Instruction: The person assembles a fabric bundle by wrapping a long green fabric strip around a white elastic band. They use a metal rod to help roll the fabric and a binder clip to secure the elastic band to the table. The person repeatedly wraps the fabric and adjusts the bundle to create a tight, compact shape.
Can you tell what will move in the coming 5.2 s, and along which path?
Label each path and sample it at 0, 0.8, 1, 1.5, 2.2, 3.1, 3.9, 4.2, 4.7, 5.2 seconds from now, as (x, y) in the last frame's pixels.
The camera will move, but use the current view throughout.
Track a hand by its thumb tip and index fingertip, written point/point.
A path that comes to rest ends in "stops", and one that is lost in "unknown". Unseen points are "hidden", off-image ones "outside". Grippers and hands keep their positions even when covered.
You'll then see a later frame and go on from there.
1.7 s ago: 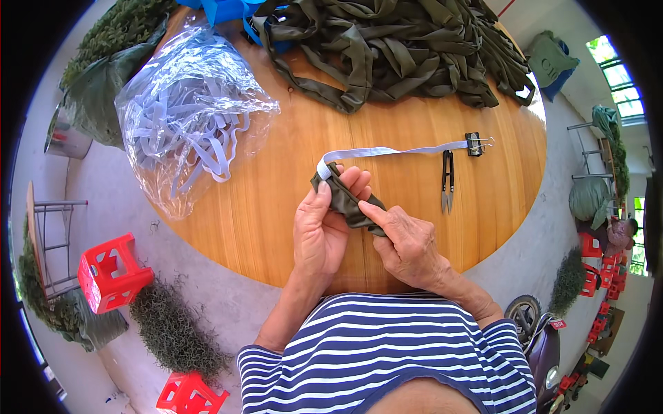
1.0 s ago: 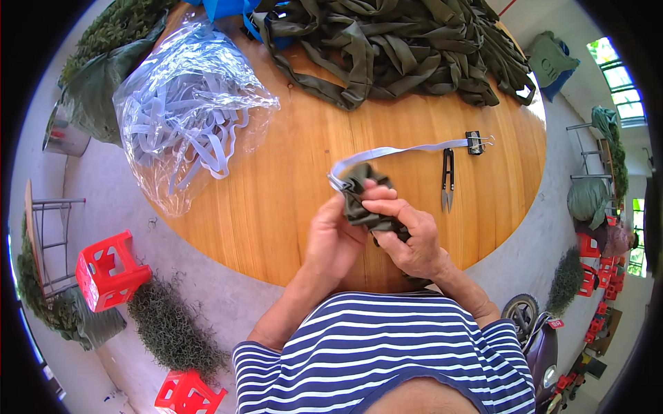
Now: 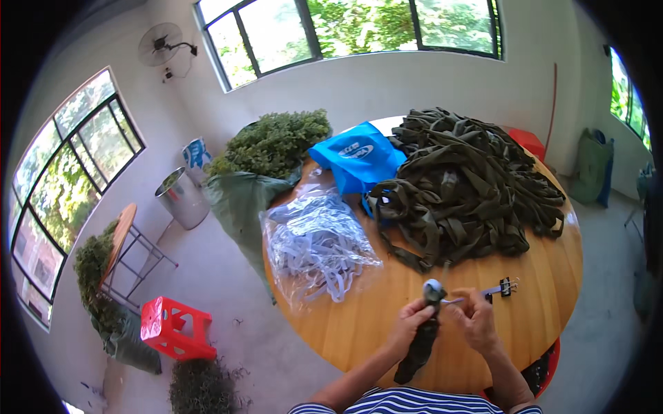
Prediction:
olive green fabric tube: (423, 333) (445, 322) (436, 318) (461, 293) (469, 295) (447, 322) (400, 346) (425, 318) (417, 321) (417, 304)
white elastic band: (433, 286) (453, 278) (450, 274) (459, 273) (491, 288) (462, 288) (501, 315) (477, 299) (450, 323) (464, 280)
thin metal rod: (453, 301) (487, 258) (484, 257) (503, 236) (531, 223) (482, 249) (583, 250) (505, 276) (496, 256) (496, 256)
left hand: (432, 307)/(439, 307) (441, 327)/(446, 322) (439, 315)/(445, 309) (438, 323)/(437, 331) (434, 328)/(432, 325) (464, 311)/(460, 311) (412, 342)/(404, 352) (457, 297)/(444, 313) (446, 293)/(440, 312) (427, 290)/(425, 303)
right hand: (448, 308)/(451, 307) (490, 248)/(484, 259) (483, 255)/(472, 269) (496, 240)/(488, 255) (526, 220)/(516, 230) (489, 240)/(481, 255) (592, 235)/(589, 238) (519, 251)/(524, 260) (449, 304)/(452, 309) (483, 263)/(488, 270)

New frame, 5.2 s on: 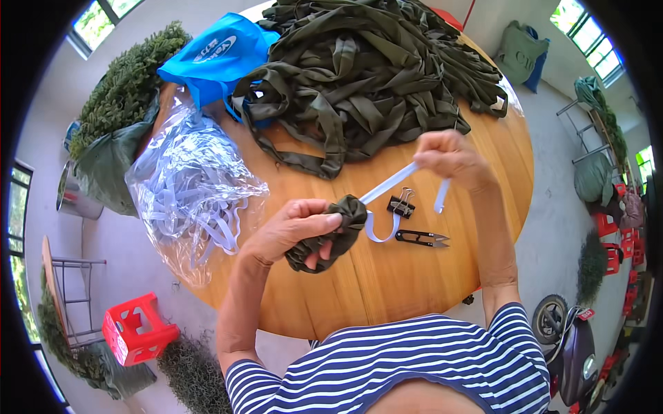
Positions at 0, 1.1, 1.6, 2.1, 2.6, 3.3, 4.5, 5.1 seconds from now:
olive green fabric tube: (331, 236) (348, 216) (356, 193) (346, 184) (344, 188) (313, 232) (362, 273) (346, 279)
white elastic band: (392, 182) (382, 206) (399, 226) (392, 223) (383, 226) (377, 247) (379, 222) (384, 227)
black binder clip: (401, 206) (401, 206) (401, 206) (401, 206) hidden hidden (361, 233) (352, 238)
left hand: (340, 215)/(343, 228) (350, 201)/(328, 169) (352, 214)/(346, 215) (361, 197)/(351, 199) (357, 197)/(347, 202) (319, 225)/(322, 219) (373, 253)/(364, 219) (357, 257)/(346, 260)
right hand: (416, 157)/(423, 165) (369, 204)/(363, 153) (375, 151)/(368, 143) (362, 144)/(355, 135) (356, 166)/(336, 122) (310, 190)/(297, 164) (373, 226)/(377, 221) (386, 235)/(389, 229)

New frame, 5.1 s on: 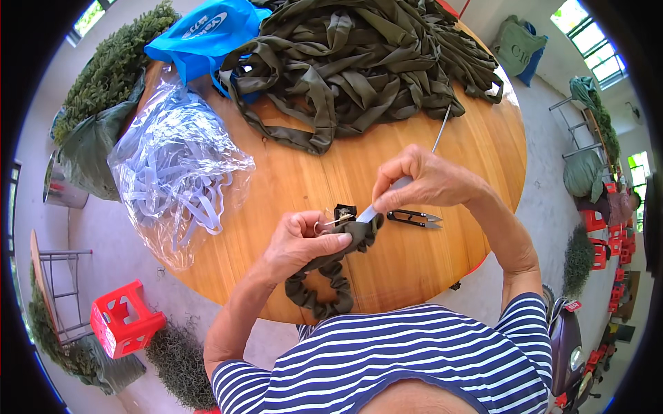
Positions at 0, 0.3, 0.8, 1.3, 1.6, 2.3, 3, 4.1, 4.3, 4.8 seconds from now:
olive green fabric tube: (337, 259) (326, 250) (241, 249) (315, 245) (304, 251) (287, 258) (300, 277) (323, 266) stops
olive green fabric tube: (296, 139) (296, 139) (296, 139) (296, 139) (296, 139) (296, 139) (296, 139) (325, 112) (333, 129) (330, 147)
white elastic band: (378, 204) (375, 178) (378, 170) (340, 234) (339, 236) (345, 202) (351, 217) (405, 212) stops
thin metal rod: (441, 128) (441, 128) (441, 128) (441, 128) (441, 128) (441, 128) (441, 128) (396, 132) (410, 137) (415, 138)
black binder clip: (344, 214) (315, 213) (244, 226) (316, 215) (320, 219) (312, 234) (315, 248) (335, 238) stops
left hand: (349, 235)/(337, 238) (320, 245)/(313, 249) (241, 258)/(241, 257) (308, 240)/(307, 245) (306, 226)/(305, 229) (294, 248)/(294, 242) (305, 263)/(305, 252) (332, 114)/(330, 127) (349, 144)/(348, 163) (321, 143)/(338, 155)
right hand: (381, 212)/(383, 206) (415, 142)/(417, 145) (493, 102)/(494, 110) (341, 227)/(340, 215) (338, 233)/(350, 227) (405, 168)/(403, 173) (384, 191)/(382, 193) (384, 142)/(375, 141) (365, 141)/(364, 144) (372, 153)/(366, 154)

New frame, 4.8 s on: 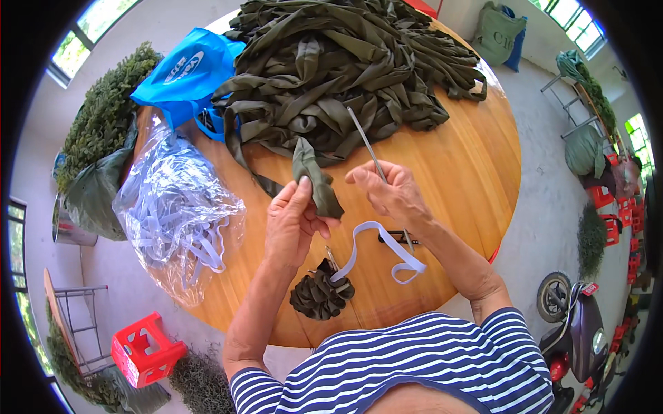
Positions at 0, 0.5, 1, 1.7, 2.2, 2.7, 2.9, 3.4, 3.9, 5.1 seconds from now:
olive green fabric tube: (313, 181) (316, 191) (327, 183) (334, 188) (300, 175) (311, 178) (337, 182) (301, 186) (304, 180) (307, 184)
white elastic band: (383, 234) (383, 234) (383, 234) (383, 234) (388, 263) (389, 264) (386, 263) (371, 256) (361, 258) (369, 253)
thin metal rod: (380, 172) (358, 194) (367, 188) (375, 186) (337, 217) (342, 218) (382, 235) (329, 218) hidden hidden
left hand: (303, 180)/(321, 188) (283, 171)/(300, 185) (334, 208)/(323, 171) (333, 214)/(335, 177) (303, 192)/(280, 150) (313, 195)/(292, 151) (347, 221)/(344, 181) (275, 172)/(282, 167) (273, 162)/(292, 161) (295, 174)/(314, 180)
right hand: (353, 182)/(349, 182) (348, 211)/(355, 217) (346, 201)/(350, 199) (356, 194)/(360, 197) (354, 208)/(335, 208) (353, 205)/(337, 190) (358, 198)/(346, 179) (348, 218)/(338, 185) (355, 215)/(336, 191) (342, 215)/(338, 185)

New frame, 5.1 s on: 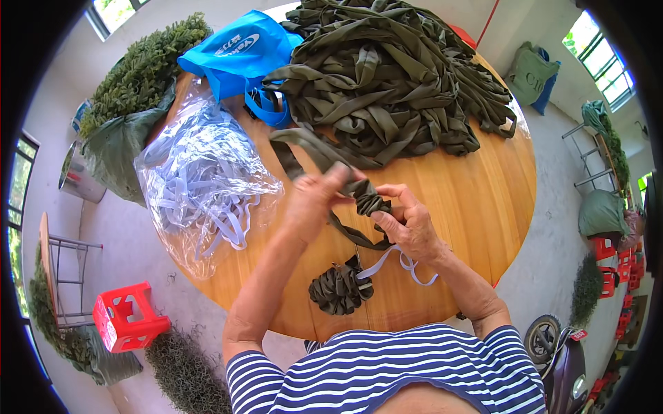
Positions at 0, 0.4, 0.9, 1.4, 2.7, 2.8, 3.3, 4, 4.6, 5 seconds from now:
olive green fabric tube: (347, 181) (342, 180) (348, 192) (344, 182) (368, 197) (373, 190) (399, 160) (389, 236) (379, 229) (396, 227)
white elastic band: (399, 254) (402, 253) (404, 258) (397, 274) stops
left hand: (341, 168)/(355, 178) (317, 151)/(330, 166) (333, 163)/(346, 173) (309, 149)/(324, 157) (297, 141)/(312, 165) (298, 139)/(319, 173) (318, 154)/(323, 168) (371, 211)/(377, 222) (367, 202)/(371, 214) (338, 193)/(347, 196)
right hand: (375, 216)/(376, 188) (381, 219)/(378, 189) (380, 223)/(369, 226) (396, 195)/(393, 163) (416, 212)/(397, 199) (425, 207)/(403, 195) (452, 195)/(428, 178) (417, 251)/(399, 235) (387, 248)/(385, 216) (423, 247)/(401, 220)

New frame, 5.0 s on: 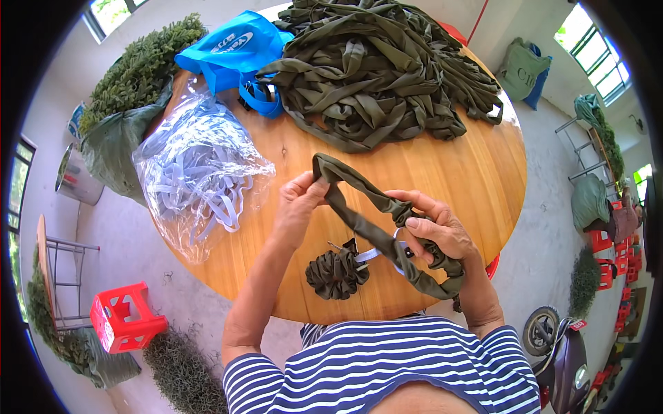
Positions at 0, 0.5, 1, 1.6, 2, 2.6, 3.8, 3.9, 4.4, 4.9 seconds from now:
olive green fabric tube: (383, 204) (384, 215) (373, 224) (376, 228) (357, 228) (354, 217) (366, 228) stops
left hand: (325, 173)/(335, 178) (300, 174)/(301, 181) (333, 214)/(345, 219) (342, 208)/(355, 219) (330, 197)/(340, 207) (340, 196)/(347, 209) (353, 221)/(351, 196) (358, 225)/(360, 204) (349, 221)/(356, 205) (347, 208)/(364, 211)
right hand: (409, 220)/(388, 196) (409, 230)/(390, 215) (398, 242)/(380, 222) (391, 240)/(380, 222) (380, 254)/(379, 242) (362, 237)/(359, 196) (383, 244)/(372, 221) (378, 240)/(368, 212) (382, 241)/(372, 211) (380, 250)/(378, 229)

